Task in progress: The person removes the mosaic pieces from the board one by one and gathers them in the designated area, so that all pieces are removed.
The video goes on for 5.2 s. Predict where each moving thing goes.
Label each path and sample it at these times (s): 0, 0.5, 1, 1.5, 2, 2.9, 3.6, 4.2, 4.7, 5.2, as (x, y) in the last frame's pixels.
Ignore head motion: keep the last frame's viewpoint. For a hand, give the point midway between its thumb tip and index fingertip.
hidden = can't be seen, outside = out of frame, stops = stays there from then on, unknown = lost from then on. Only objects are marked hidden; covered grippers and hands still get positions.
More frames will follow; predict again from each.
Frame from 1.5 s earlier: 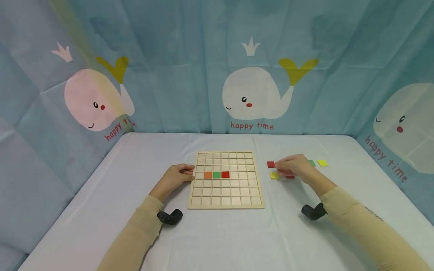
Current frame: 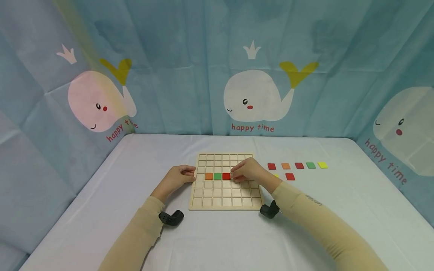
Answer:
red square mosaic tile: (227, 176) (226, 176) (226, 175) (226, 175) (243, 174) (286, 174) (301, 174) stops
right hand: (226, 175) (224, 176) (223, 174) (223, 173) (241, 171) (285, 171) (302, 171) stops

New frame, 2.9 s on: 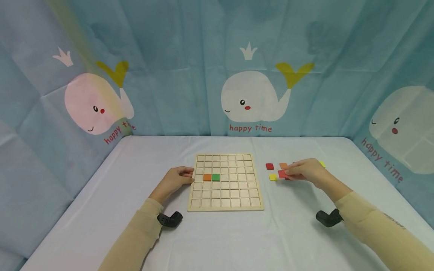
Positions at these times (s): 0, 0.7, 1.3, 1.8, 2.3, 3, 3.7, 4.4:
red square mosaic tile: (283, 174) (299, 174) stops
right hand: (283, 171) (300, 171) stops

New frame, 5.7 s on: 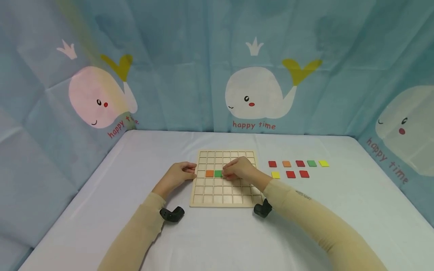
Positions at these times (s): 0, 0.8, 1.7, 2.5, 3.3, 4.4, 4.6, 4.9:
green square mosaic tile: (218, 173) (219, 173) (218, 173) (223, 172) (239, 171) (268, 167) (271, 166) (278, 163)
right hand: (218, 172) (217, 172) (215, 171) (220, 169) (237, 168) (266, 164) (270, 163) (277, 161)

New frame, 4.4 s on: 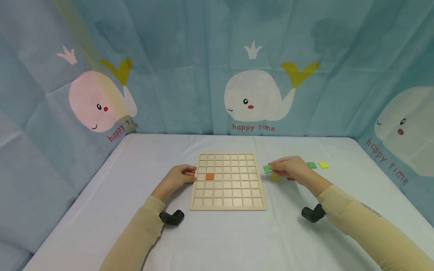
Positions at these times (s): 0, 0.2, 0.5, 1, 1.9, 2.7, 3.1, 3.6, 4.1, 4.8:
green square mosaic tile: (268, 169) (271, 168) (277, 166) (288, 165) (305, 172) (317, 176) stops
right hand: (266, 166) (270, 165) (277, 163) (287, 162) (306, 168) (320, 173) (320, 172) (321, 173) (314, 165) (258, 164)

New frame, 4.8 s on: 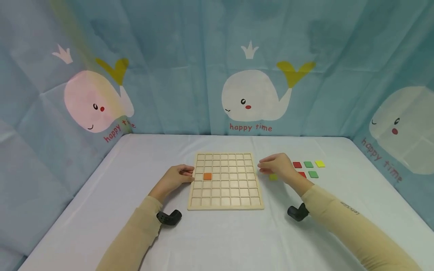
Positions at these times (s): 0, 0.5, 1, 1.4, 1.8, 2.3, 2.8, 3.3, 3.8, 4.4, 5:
orange square mosaic tile: (207, 176) (207, 176) (207, 176) (207, 176) (207, 176) (207, 176) (207, 176) (207, 176) (207, 176) (208, 175) (219, 172)
right hand: (255, 163) (238, 167) (225, 172) (217, 175) (210, 175) (206, 175) (204, 176) (204, 175) (204, 174) (204, 174) (216, 170)

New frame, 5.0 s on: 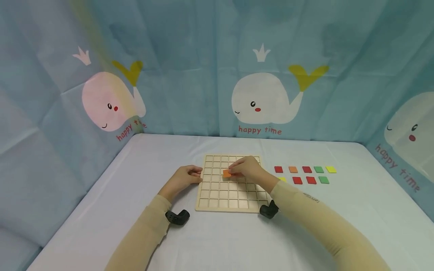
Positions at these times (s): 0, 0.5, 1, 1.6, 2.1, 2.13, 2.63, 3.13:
orange square mosaic tile: (227, 173) (237, 174) (250, 172) (254, 169) (259, 167) (259, 167) (272, 165) hidden
right hand: (224, 171) (234, 170) (248, 169) (253, 166) (257, 163) (257, 163) (269, 161) unknown

